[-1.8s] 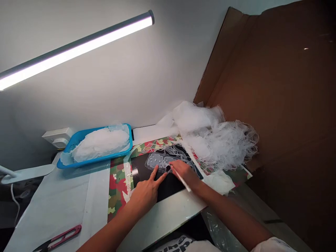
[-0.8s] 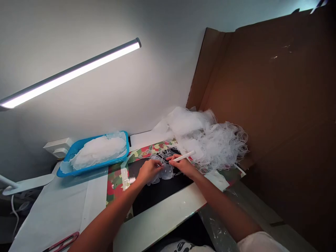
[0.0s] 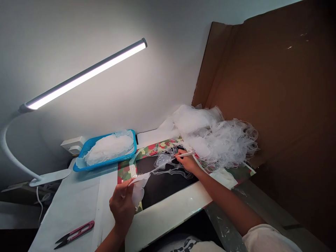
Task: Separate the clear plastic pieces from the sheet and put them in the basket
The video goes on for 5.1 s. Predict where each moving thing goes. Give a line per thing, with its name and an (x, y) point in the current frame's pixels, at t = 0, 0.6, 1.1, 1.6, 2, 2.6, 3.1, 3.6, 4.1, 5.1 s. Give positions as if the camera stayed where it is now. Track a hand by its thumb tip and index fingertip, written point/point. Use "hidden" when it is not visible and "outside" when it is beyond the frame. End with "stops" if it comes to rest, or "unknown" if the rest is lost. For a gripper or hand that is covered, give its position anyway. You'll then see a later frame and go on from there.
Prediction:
white pen-shaped craft knife: (184, 155) (179, 163) (180, 163) (181, 167) (181, 166) (180, 170) (183, 171) (188, 175) (202, 158) (178, 162)
bunch of clear plastic pieces: (139, 189) (147, 194) (155, 186) (158, 186) (156, 189) (154, 192) (157, 193) (157, 192) (151, 191) hidden
left hand: (133, 184)/(132, 183) (150, 177)/(148, 173) (160, 173)/(158, 174) (160, 174)/(158, 179) (162, 177)/(158, 177) (163, 181)/(161, 182) (165, 184)/(163, 185) (165, 180)/(163, 177) (147, 182)/(157, 170) (149, 184)/(158, 172)
right hand: (177, 156)/(179, 159) (164, 169)/(165, 172) (165, 168)/(165, 171) (165, 169)/(165, 173) (166, 172)/(171, 175) (167, 178)/(168, 180) (169, 173)/(171, 176) (170, 181)/(174, 185) (187, 155)/(186, 157) (172, 155)/(169, 155)

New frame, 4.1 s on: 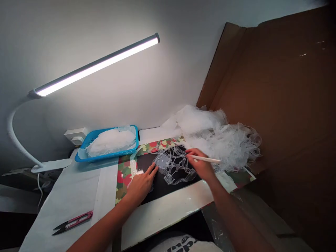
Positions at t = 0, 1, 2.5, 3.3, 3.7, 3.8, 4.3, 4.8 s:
white pen-shaped craft knife: (204, 159) (179, 161) (180, 164) (266, 123) (220, 150) (190, 160) (169, 167) (169, 167)
mostly stripped clear plastic sheet: (175, 164) (168, 163) (166, 161) hidden hidden hidden hidden hidden
bunch of clear plastic pieces: (150, 188) hidden (151, 185) (145, 175) (147, 175) (149, 176) (147, 184) (144, 184)
left hand: (147, 178)/(157, 168) (148, 180)/(157, 170) (156, 173)/(155, 182) (144, 162)/(150, 168) (147, 162)/(145, 172) (149, 163)/(147, 172) (152, 172)/(152, 171) (149, 169)/(150, 169)
right hand: (189, 155)/(188, 156) (174, 153)/(171, 154) (165, 161)/(166, 166) (245, 125)/(259, 126) (205, 137)/(204, 139) (178, 153)/(179, 155) (155, 163)/(166, 164) (156, 160)/(166, 162)

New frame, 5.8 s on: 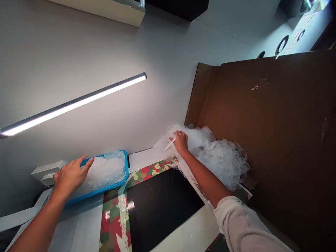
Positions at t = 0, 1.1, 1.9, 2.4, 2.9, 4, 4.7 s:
white pen-shaped craft knife: (170, 143) (172, 171) (186, 195) (215, 197) (186, 172) (194, 166) (186, 180)
full clear die-cut plastic sheet: (178, 136) (168, 170) (159, 195) (167, 200) (163, 231) (160, 224) (158, 230)
left hand: (94, 160)/(92, 159) (148, 157)/(156, 157) (138, 203)/(129, 185) (129, 231)/(135, 215) (124, 195)/(121, 202) (162, 231)/(164, 205) (172, 219)/(171, 198)
right hand: (169, 139)/(171, 138) (164, 159)/(164, 160) (180, 192)/(179, 185) (202, 181)/(198, 177) (178, 168)/(179, 167) (186, 160)/(180, 162) (173, 188)/(174, 187)

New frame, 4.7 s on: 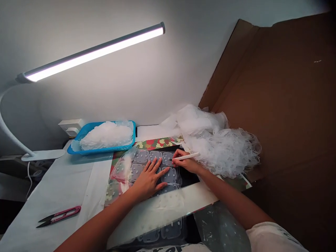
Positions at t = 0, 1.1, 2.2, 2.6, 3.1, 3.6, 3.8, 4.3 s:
white pen-shaped craft knife: (186, 157) (198, 147) (192, 143) (171, 161) (170, 167) (188, 153) (183, 147) (179, 144)
small stack of clear plastic pieces: hidden (179, 145) (149, 166) (147, 166) (145, 167) (144, 167) (156, 163) (145, 170)
left hand: (166, 183)/(169, 168) (167, 187)/(170, 171) (147, 159)/(152, 161) (155, 178)/(157, 168) (154, 178)/(158, 168) (157, 151)/(158, 160) (163, 155)/(160, 159) (147, 159)/(151, 160)
right hand: (172, 160)/(174, 160) (184, 146)/(184, 150) (179, 145)/(182, 148) (161, 165)/(163, 169) (160, 167)/(160, 169) (173, 152)/(174, 155) (167, 151)/(171, 155) (169, 147)/(172, 149)

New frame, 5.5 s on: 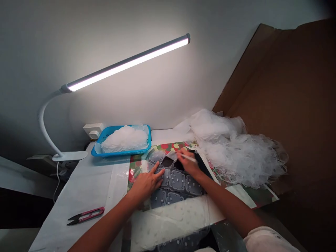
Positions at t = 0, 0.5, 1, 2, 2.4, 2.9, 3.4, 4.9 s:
white pen-shaped craft knife: (188, 157) (191, 153) (188, 146) (164, 159) (163, 159) (190, 144) (179, 150) (215, 172)
small stack of clear plastic pieces: hidden (161, 170) (154, 173) hidden hidden hidden (153, 171) (163, 189)
left hand: (160, 180)/(164, 171) (168, 160)/(167, 163) (154, 164)/(153, 167) (144, 172)/(152, 163) (144, 172)/(152, 164) (142, 173)/(152, 165) (159, 163)/(157, 164) (169, 177)/(165, 184)
right hand: (179, 153)/(178, 157) (175, 157)/(178, 161) (176, 150)/(180, 153) (155, 161)/(158, 163) (156, 161)/(159, 164) (176, 143)/(178, 148) (163, 157)/(168, 160) (198, 170)/(200, 174)

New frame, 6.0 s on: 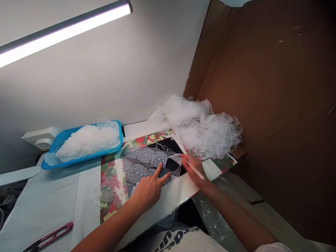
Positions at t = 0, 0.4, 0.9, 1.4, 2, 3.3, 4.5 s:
white pen-shaped craft knife: (195, 169) (204, 170) (192, 150) (189, 149) (174, 168) (183, 161) (178, 149)
small stack of clear plastic pieces: (153, 174) (158, 171) (166, 170) (161, 175) hidden hidden (130, 177)
left hand: (155, 186)/(169, 174) (171, 157)/(170, 164) (170, 163)/(170, 165) (166, 165)/(166, 167) (144, 177)/(155, 168) (145, 181)/(156, 170) (133, 165)/(137, 165)
right hand: (186, 159)/(182, 159) (184, 163)/(185, 168) (180, 153)/(186, 156) (175, 155)/(182, 158) (164, 166)/(167, 169) (174, 154)/(172, 155) (166, 150)/(167, 152)

